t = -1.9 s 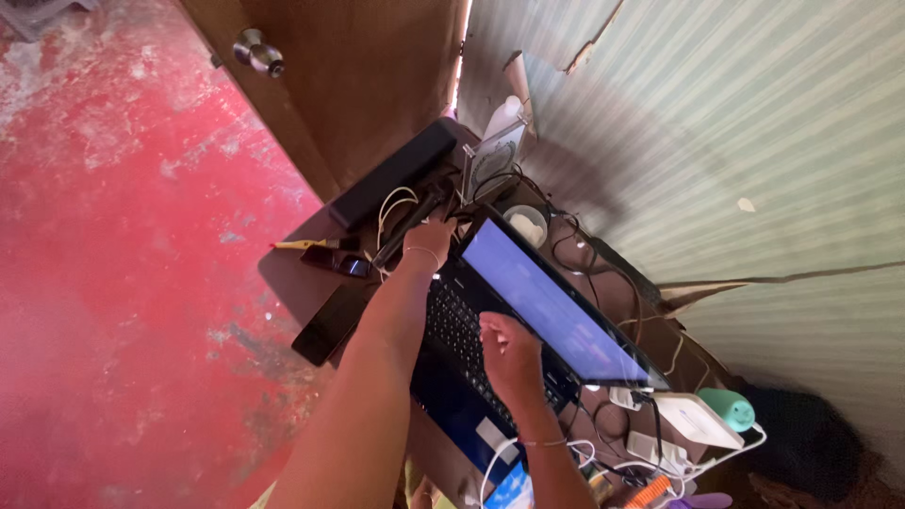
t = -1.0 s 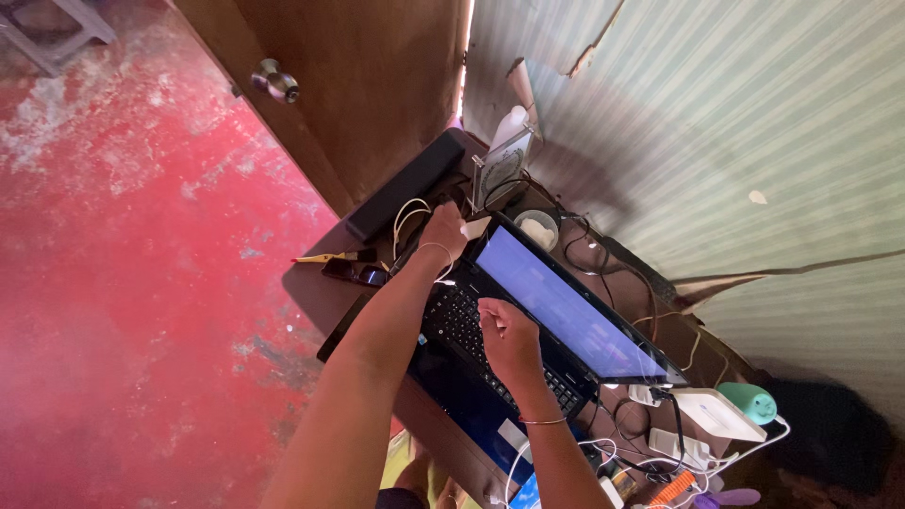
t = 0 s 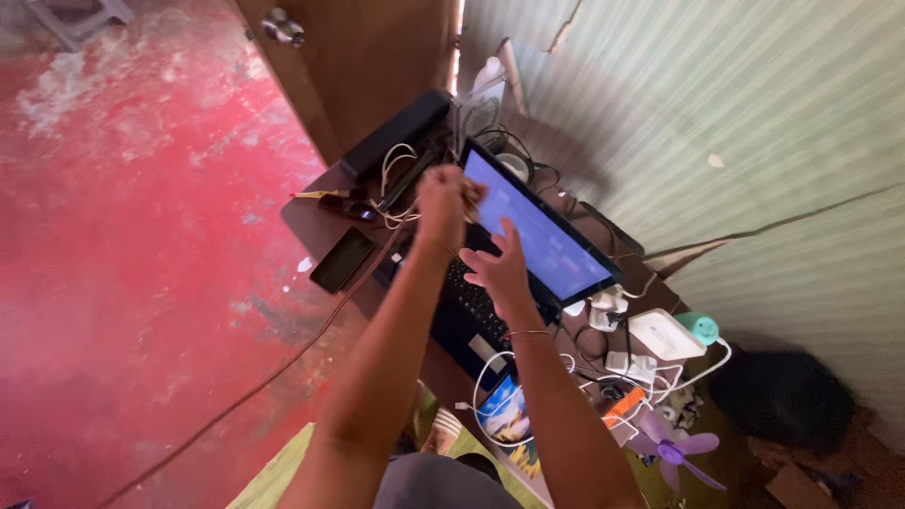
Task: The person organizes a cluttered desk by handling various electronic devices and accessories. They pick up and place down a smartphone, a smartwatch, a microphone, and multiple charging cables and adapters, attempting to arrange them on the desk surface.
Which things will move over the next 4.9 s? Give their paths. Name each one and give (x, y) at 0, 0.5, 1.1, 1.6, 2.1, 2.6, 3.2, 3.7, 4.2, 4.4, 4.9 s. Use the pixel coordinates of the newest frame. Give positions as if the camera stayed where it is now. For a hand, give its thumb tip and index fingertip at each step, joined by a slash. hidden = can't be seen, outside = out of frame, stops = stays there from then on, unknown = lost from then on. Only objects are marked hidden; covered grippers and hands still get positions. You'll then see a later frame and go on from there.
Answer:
small pink handheld fan: (468, 201) (511, 286) (472, 284) (398, 252) (393, 247) (384, 256) (388, 242) (410, 250) (464, 298) (487, 298) (531, 300)
short white USB cable: (419, 215) (419, 215) (419, 215) (419, 215) (411, 220) (398, 224) (424, 237) (458, 231) (499, 317) (515, 342) (576, 354)
left hand: (458, 184)/(458, 177) (472, 264)/(471, 264) (469, 295)/(471, 278) (408, 270)/(405, 268) (406, 258)/(396, 254) (398, 262)/(387, 262) (398, 247)/(397, 243) (434, 261)/(427, 257) (459, 279)/(477, 299) (495, 295)/(501, 301) (535, 289)/(565, 304)
right hand: (466, 251)/(501, 221) (500, 290)/(514, 268) (476, 300)/(476, 272) (441, 251)/(444, 226) (424, 226)/(424, 217) (413, 227)/(415, 226) (437, 224)/(438, 223) (470, 241)/(466, 239) (525, 310)/(519, 298) (544, 339)/(541, 316) (584, 352)/(592, 340)

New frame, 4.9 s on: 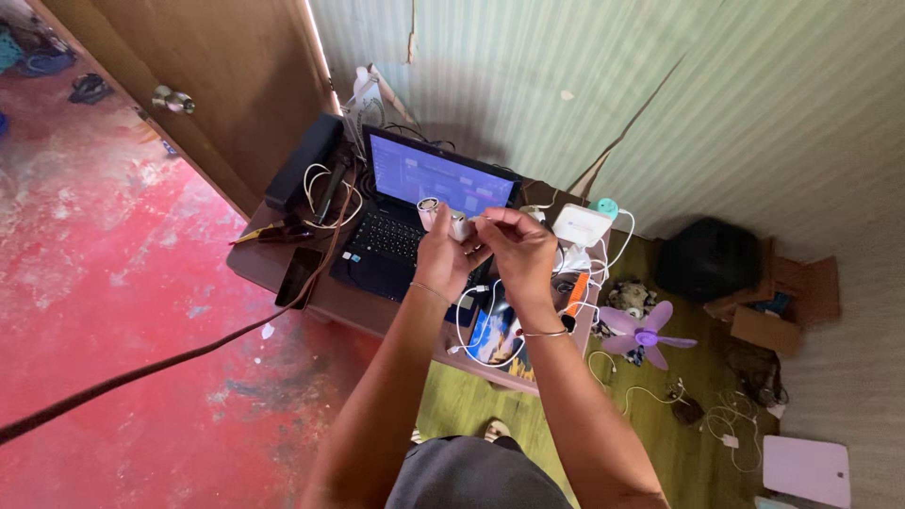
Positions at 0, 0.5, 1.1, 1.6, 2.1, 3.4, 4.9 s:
small pink handheld fan: (443, 218) (446, 224) (437, 233) (425, 226) (421, 229) (486, 222) (547, 318)
short white USB cable: (475, 221) (479, 226) (474, 238) (482, 250) (468, 255) (523, 281) (569, 331)
left hand: (440, 207)/(469, 211) (446, 213)/(477, 213) (447, 226)/(460, 224) (433, 224)/(439, 220) (435, 227)/(437, 224) (506, 234)/(499, 241) (556, 326)/(541, 312)
right hand: (484, 221)/(487, 213) (484, 231)/(487, 224) (480, 243)/(481, 235) (471, 242)/(474, 234) (458, 251)/(462, 244) (546, 295)/(548, 284) (583, 307)/(573, 305)

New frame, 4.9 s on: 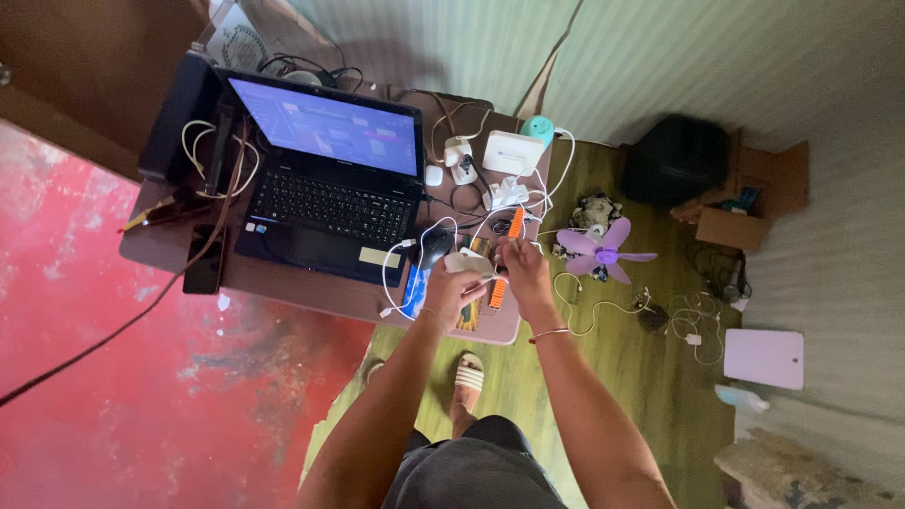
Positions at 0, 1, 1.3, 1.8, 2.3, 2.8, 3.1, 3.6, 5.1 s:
small pink handheld fan: (471, 264) (518, 261) (538, 272) (546, 272) (536, 284) (528, 281) (524, 285) (509, 301) (561, 293)
short white USB cable: (495, 276) (514, 243) (518, 240) (521, 228) (508, 235) (488, 232) (487, 234) (484, 248) (525, 253)
white square power bank: (465, 270) (465, 270) (474, 261) (467, 263) (465, 255) (469, 251) (465, 248) (460, 254) (479, 256)
left hand: (479, 273)/(466, 258) (530, 278)/(519, 252) (506, 259)/(484, 245) (477, 280)/(450, 249) (466, 270)/(450, 238) (459, 267)/(457, 229) (452, 268)/(455, 228) (440, 279)/(443, 237) (469, 283)/(479, 239)
right hand: (508, 247)/(500, 245) (529, 220)/(523, 233) (547, 228)/(541, 232) (543, 228)/(540, 230) (516, 232)/(518, 231) (490, 236)/(497, 233) (486, 238)/(492, 234) (476, 248)/(482, 247) (523, 259)/(516, 248)

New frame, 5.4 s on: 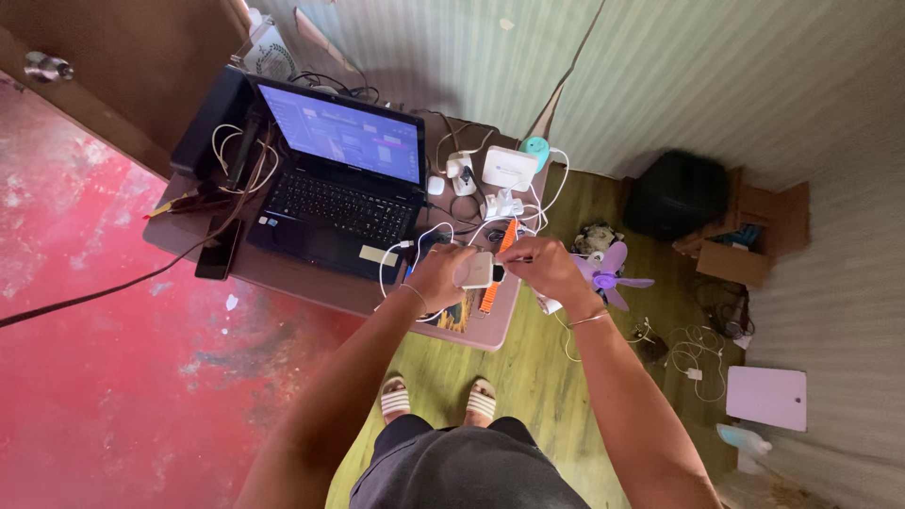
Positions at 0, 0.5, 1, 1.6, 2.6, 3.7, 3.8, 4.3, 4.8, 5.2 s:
small pink handheld fan: (547, 301) (539, 307) (532, 317) (513, 320) (476, 254) (485, 257) (486, 256) (487, 252) (484, 259) (484, 259)
short white USB cable: (512, 262) (504, 280) (478, 267) (463, 270) (455, 271) (451, 283) (451, 282) (450, 280) (444, 286) (436, 304)
white square power bank: (475, 269) (475, 275) (449, 280) (424, 300) (431, 320) (431, 312) (432, 311) (430, 304) (429, 295) (427, 314)
left hand: (458, 290)/(473, 249) (467, 299)/(470, 257) (435, 297)/(438, 259) (410, 312)/(403, 284) (436, 338)/(411, 316) (431, 323)/(410, 306) (433, 324)/(411, 307) (440, 310)/(414, 289) (432, 293)/(409, 272) (411, 290)/(383, 269)
right hand: (508, 267)/(501, 257) (498, 270)/(490, 255) (489, 307)/(495, 268) (472, 286)/(488, 285) (474, 272)/(465, 261) (469, 279)/(455, 275) (471, 282)/(453, 272) (472, 279)/(452, 265) (455, 269)/(444, 260) (438, 266)/(430, 257)

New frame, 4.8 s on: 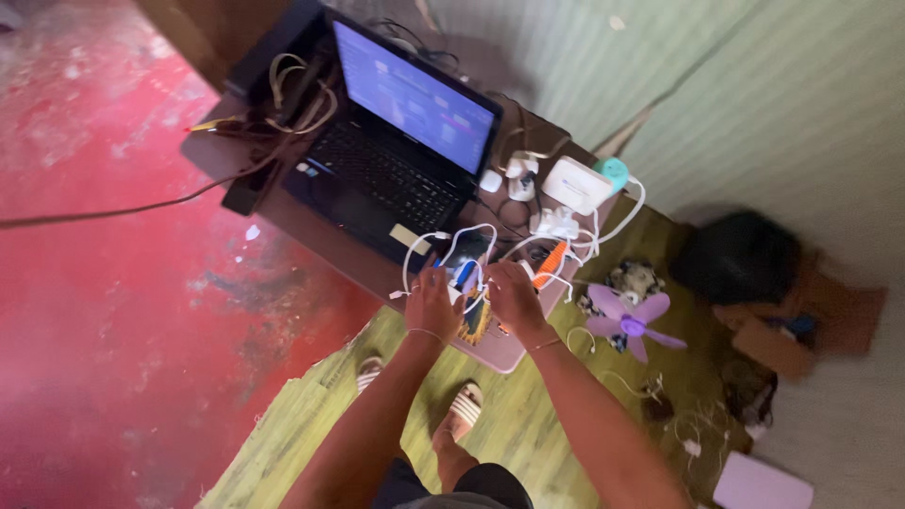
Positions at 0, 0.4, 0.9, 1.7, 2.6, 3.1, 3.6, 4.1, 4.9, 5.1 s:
black smartphone: (249, 185) (249, 185) (249, 185) (249, 185) (249, 185) (249, 185) (264, 193) (266, 192) (274, 235) (295, 239)
left hand: (462, 300)/(445, 272) (442, 291)/(421, 261) (371, 283)/(349, 245) (331, 225)/(305, 188) (330, 196)/(329, 188) (291, 216)/(285, 206) (286, 230)/(247, 201) (287, 227)/(257, 219) (278, 242)/(292, 250) (294, 242)/(312, 251)
right hand: (492, 283)/(485, 270) (478, 277)/(473, 264) (418, 267)/(412, 253) (358, 203)/(352, 192) (349, 159)/(346, 152) (325, 152)/(322, 146) (319, 160)/(318, 153) (328, 167)/(326, 160) (335, 201)/(334, 192) (344, 216)/(344, 211)

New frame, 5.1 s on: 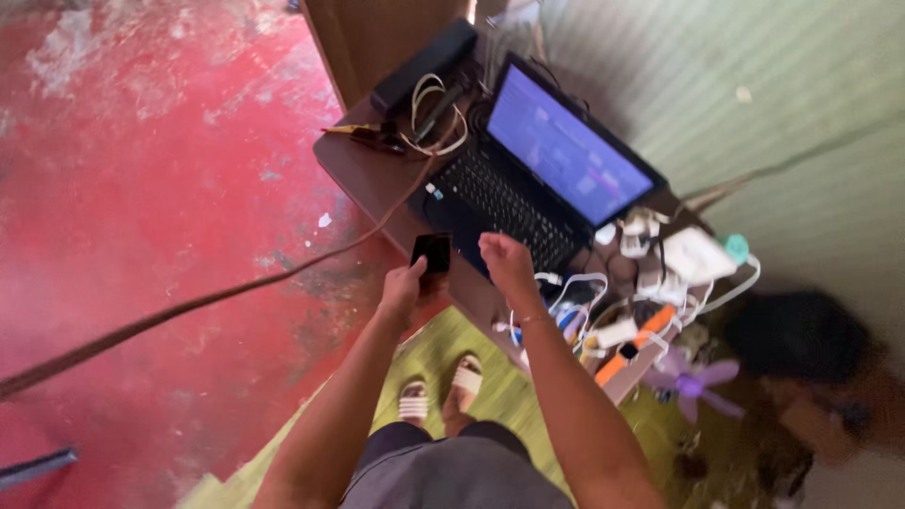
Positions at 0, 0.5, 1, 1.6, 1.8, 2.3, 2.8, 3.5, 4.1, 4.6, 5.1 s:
black smartphone: (430, 260) (478, 276) (500, 283) (569, 297) (586, 306) (594, 308) (575, 311) (591, 332) (561, 354) (565, 361) (576, 360)
long white charging cable: (655, 339) (655, 339) (655, 339) (655, 339) (655, 339) (655, 339) (664, 344) (678, 350) (659, 345) (666, 349) (685, 371)
left hand: (422, 260)/(434, 271) (473, 281)/(471, 293) (492, 271)/(500, 271) (558, 295)/(561, 290) (574, 303)/(575, 298) (593, 299)/(586, 298) (575, 304)/(578, 301) (595, 314)/(591, 318) (552, 334)/(563, 338) (556, 340)/(567, 345) (569, 338)/(577, 344)
right hand: (484, 247)/(481, 240) (492, 287)/(490, 279) (517, 309)/(517, 286) (597, 322)/(588, 305) (600, 318)/(593, 307) (607, 316)/(600, 299) (688, 350)/(684, 336) (703, 378)/(700, 369) (670, 361)/(668, 352) (677, 367)/(675, 363) (704, 359)/(697, 355)

